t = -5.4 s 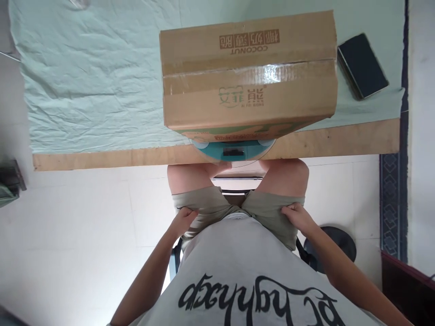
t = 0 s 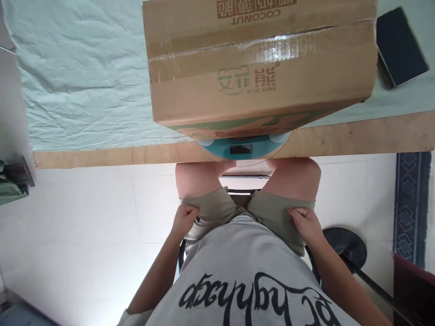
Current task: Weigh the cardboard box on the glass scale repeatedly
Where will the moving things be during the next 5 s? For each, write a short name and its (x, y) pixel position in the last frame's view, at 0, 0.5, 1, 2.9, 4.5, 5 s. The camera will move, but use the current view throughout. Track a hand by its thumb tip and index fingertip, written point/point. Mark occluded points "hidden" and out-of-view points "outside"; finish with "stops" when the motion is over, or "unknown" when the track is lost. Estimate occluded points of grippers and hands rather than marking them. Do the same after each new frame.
brown cardboard box with green print: (258, 65) (258, 65) (258, 65) (254, 257) hidden hidden
left hand: (198, 211)/(187, 220) (197, 204)/(186, 213) (194, 204)/(183, 215) (185, 247)/(195, 235) unknown
right hand: (285, 208)/(301, 221) (285, 202)/(302, 213) (285, 210)/(303, 224) (311, 275)/(301, 250) unknown

